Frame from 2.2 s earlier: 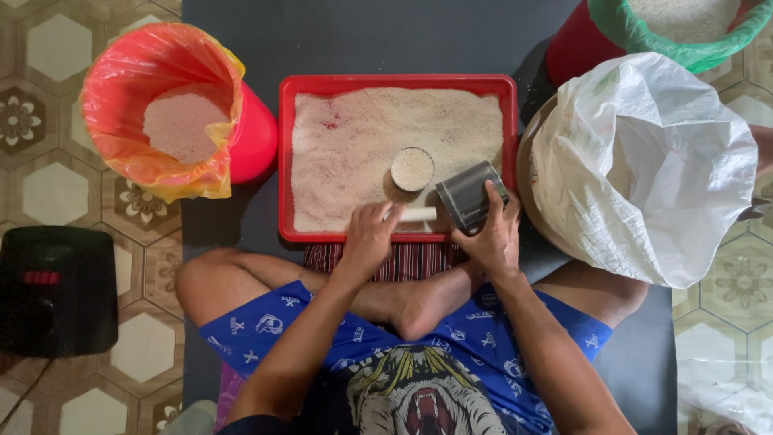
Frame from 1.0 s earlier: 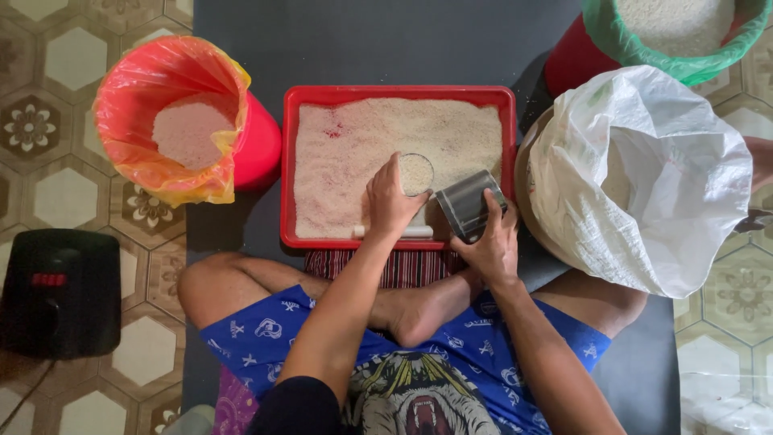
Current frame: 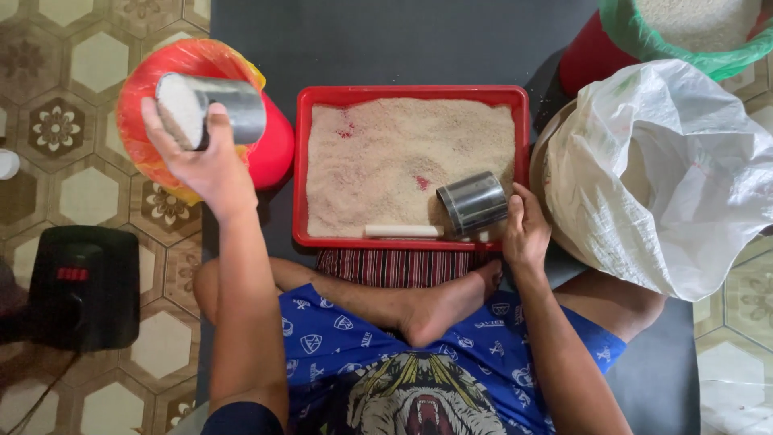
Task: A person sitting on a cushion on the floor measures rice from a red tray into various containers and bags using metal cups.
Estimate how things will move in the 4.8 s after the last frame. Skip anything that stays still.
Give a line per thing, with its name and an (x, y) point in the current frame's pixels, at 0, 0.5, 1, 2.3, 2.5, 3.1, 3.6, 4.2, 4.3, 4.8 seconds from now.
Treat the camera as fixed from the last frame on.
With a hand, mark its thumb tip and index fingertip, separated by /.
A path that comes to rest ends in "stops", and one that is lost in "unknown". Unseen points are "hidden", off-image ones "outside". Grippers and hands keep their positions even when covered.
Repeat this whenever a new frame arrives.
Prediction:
small steel measuring cup: (215, 112) (195, 115) (184, 113) (361, 190) (366, 197) (381, 186) (334, 198) (361, 179) (368, 171) (418, 153)
large steel cup: (472, 202) (472, 202) (467, 203) (429, 185) (456, 148) (412, 155) (476, 144) (410, 179) (418, 179) (477, 140)
left hand: (215, 104)/(144, 94) (168, 104)/(142, 118) (147, 107)/(158, 99) (359, 177)/(335, 182) (361, 183)/(341, 186) (402, 195)/(359, 175) (354, 211)/(301, 184) (387, 186)/(328, 169) (380, 172)/(333, 159) (426, 178)/(433, 164)
right hand: (517, 196)/(514, 184) (494, 221)/(511, 198) (450, 240)/(493, 193) (416, 223)/(450, 169) (443, 183)/(488, 133) (410, 197)/(432, 136) (455, 174)/(501, 129) (402, 202)/(439, 168) (426, 189)/(446, 177) (489, 164)/(532, 137)

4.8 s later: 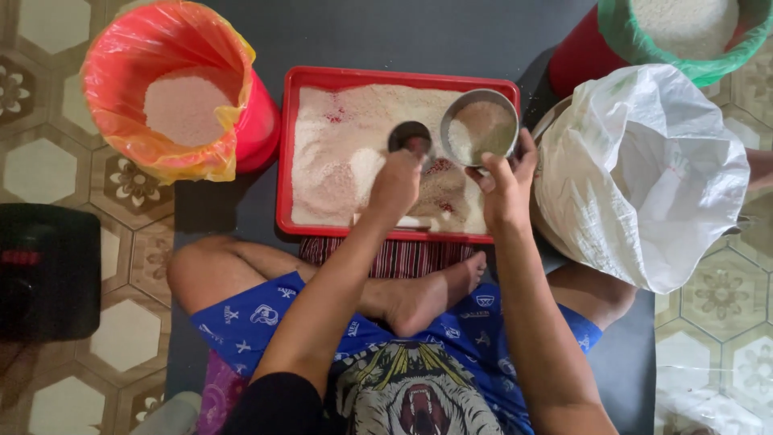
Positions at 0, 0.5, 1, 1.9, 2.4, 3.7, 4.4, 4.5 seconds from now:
small steel measuring cup: (409, 141) (419, 162) stops
large steel cup: (479, 129) (499, 116) (471, 112) (456, 198) (476, 189) (469, 173) (454, 137) (448, 138)
white leveling stick: (399, 221) (392, 217) (378, 227) (368, 192) (363, 175) (362, 167) hidden hidden
left hand: (416, 167)/(424, 153) (416, 235)/(412, 219) (396, 235)/(399, 216) (371, 176)/(374, 161) (356, 203)/(337, 201) (413, 170)/(413, 159) (352, 173)/(352, 162) (352, 175)/(352, 168)
right hand: (485, 155)/(526, 131) (463, 150)/(532, 97) (449, 163)/(482, 100) (439, 237)/(467, 179) (443, 213)/(492, 175) (461, 193)/(516, 179) (439, 186)/(473, 125) (437, 184)/(463, 127)

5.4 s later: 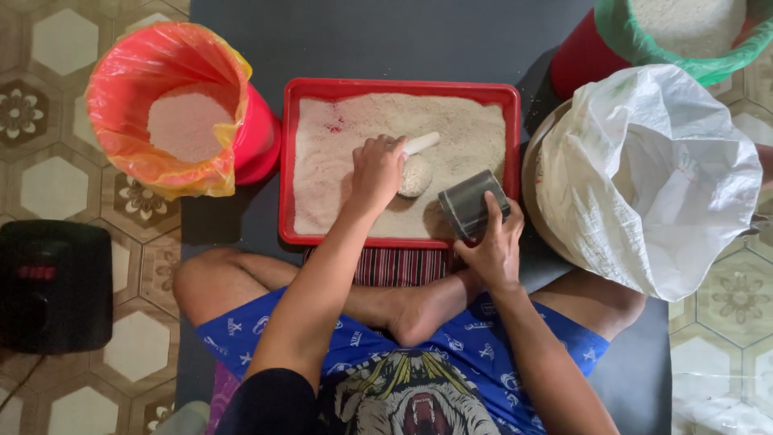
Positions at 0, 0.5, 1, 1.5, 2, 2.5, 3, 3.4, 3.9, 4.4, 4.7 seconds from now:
white leveling stick: (406, 150) (409, 181) (410, 154) (408, 207) (391, 222) stops
left hand: (402, 157)/(406, 141) (402, 188)/(411, 174) (404, 161)/(409, 146) (400, 213)/(410, 197) (389, 213)/(376, 226) (384, 213)/(378, 205) (384, 215)/(376, 201) (383, 214)/(374, 200) (381, 209)/(376, 210) (392, 220)/(395, 221) (437, 256)/(438, 257)
right hand: (460, 243)/(489, 192) (454, 235)/(495, 187) (455, 234)/(496, 187) (452, 234)/(496, 185) (451, 228)/(493, 191) (474, 231)/(478, 247) (480, 236)/(472, 244) (467, 249)/(460, 258) (431, 250)/(440, 250) (416, 263)/(440, 272) (425, 254)/(442, 263)

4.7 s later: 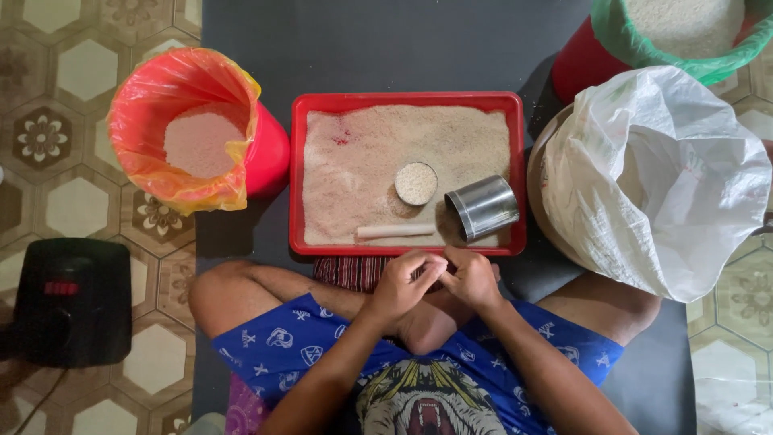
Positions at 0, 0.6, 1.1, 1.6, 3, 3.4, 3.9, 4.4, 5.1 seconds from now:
small steel measuring cup: (415, 185) (415, 185) (415, 185) (415, 185) (195, 81) (198, 99) (196, 104) (323, 171) (361, 194)
large steel cup: (482, 208) (482, 208) (482, 208) (482, 208) (482, 208) (482, 208) (482, 208) (478, 203) (458, 174)
left hand: (444, 265)/(446, 265) (439, 275)/(413, 291) (435, 272)/(441, 279) (430, 261)/(417, 269) (166, 64)/(136, 83) (155, 87)/(184, 86) (170, 89)/(130, 93) (326, 163)/(291, 154) (371, 183)/(333, 172)
right hand: (434, 263)/(450, 271) (424, 283)/(437, 283) (431, 285)/(438, 282) (421, 301)/(430, 311) (422, 293)/(420, 300) (420, 293)/(420, 299) (476, 245)/(486, 234) (449, 240)/(508, 190) (430, 198)/(482, 155)

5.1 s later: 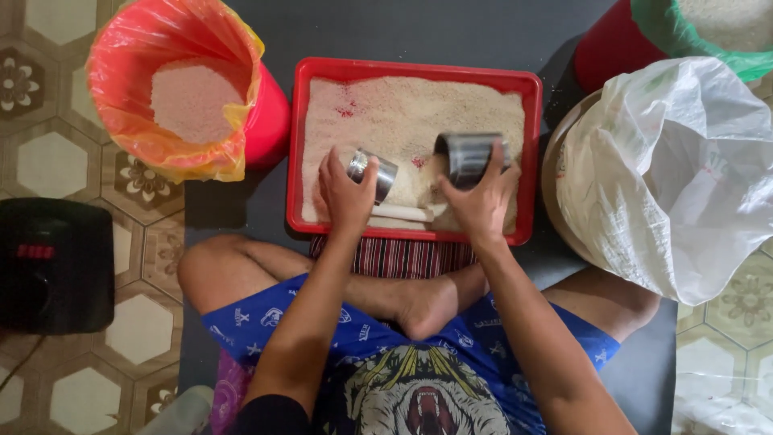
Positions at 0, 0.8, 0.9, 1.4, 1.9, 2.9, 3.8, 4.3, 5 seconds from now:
small steel measuring cup: (373, 176) (364, 144) (364, 144) (364, 144) (376, 167) (358, 166) (417, 147) (430, 153) (430, 153)
large steel cup: (472, 160) (465, 101) (450, 102) (448, 121) (493, 146) (442, 156) (484, 154) (506, 128) (497, 113)
left hand: (378, 162)/(337, 148) (389, 75)/(379, 81) (392, 72)/(397, 84) (415, 84)/(427, 88) (391, 191)/(354, 145) (377, 184)/(329, 146) (436, 176)/(445, 166) (413, 216)/(408, 199) (392, 228)/(391, 213)
right hand: (439, 183)/(498, 141) (432, 128)/(487, 80) (417, 131)/(470, 79) (430, 125)/(475, 119) (455, 171)/(511, 133) (409, 188)/(456, 146) (489, 171)/(518, 147) (481, 153)/(554, 103) (468, 154)/(527, 87)

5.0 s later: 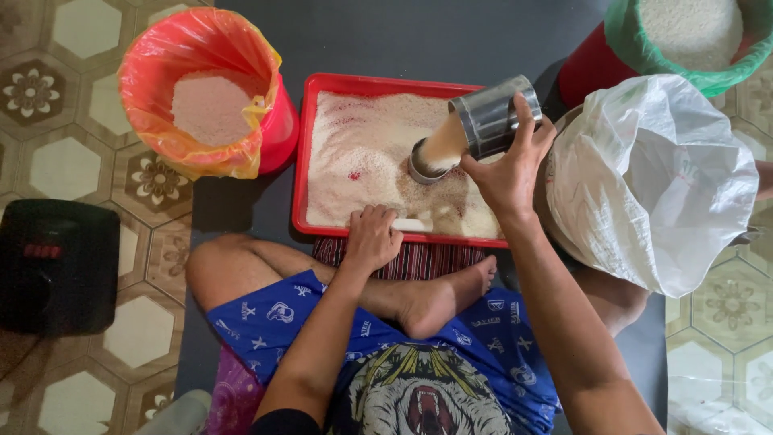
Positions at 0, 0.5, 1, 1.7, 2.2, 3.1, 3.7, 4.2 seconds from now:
large steel cup: (495, 117) (491, 109) (497, 147) (491, 202) stops
white leveling stick: (394, 224) (395, 219) (386, 176) (439, 148) (439, 148) (412, 222) stops
left hand: (395, 232)/(394, 218) (393, 229)/(392, 214) (381, 190)/(378, 170) (424, 160)/(434, 142) (419, 158)/(430, 140) (402, 227)/(410, 220) (407, 220)/(401, 200) (452, 181)/(419, 133)
right hand: (468, 156)/(522, 94) (470, 157)/(510, 88) (475, 192)/(512, 139) (471, 235)/(502, 188) (467, 231)/(510, 183) stops

